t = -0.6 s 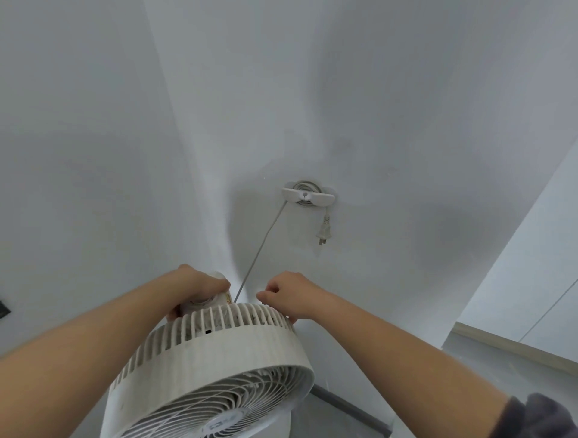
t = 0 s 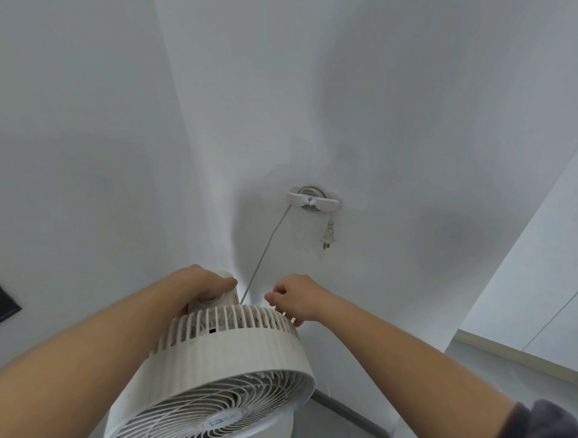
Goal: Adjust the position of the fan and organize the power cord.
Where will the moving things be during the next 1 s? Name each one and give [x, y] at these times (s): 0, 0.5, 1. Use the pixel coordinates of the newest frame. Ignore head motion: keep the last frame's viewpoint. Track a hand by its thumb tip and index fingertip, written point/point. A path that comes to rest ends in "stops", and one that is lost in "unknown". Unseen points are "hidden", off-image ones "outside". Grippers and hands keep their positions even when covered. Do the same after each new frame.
left hand: [232, 280]/[197, 286] [233, 274]/[208, 292] [232, 269]/[202, 266]
right hand: [269, 293]/[274, 305] [271, 291]/[278, 307] [285, 296]/[298, 312]

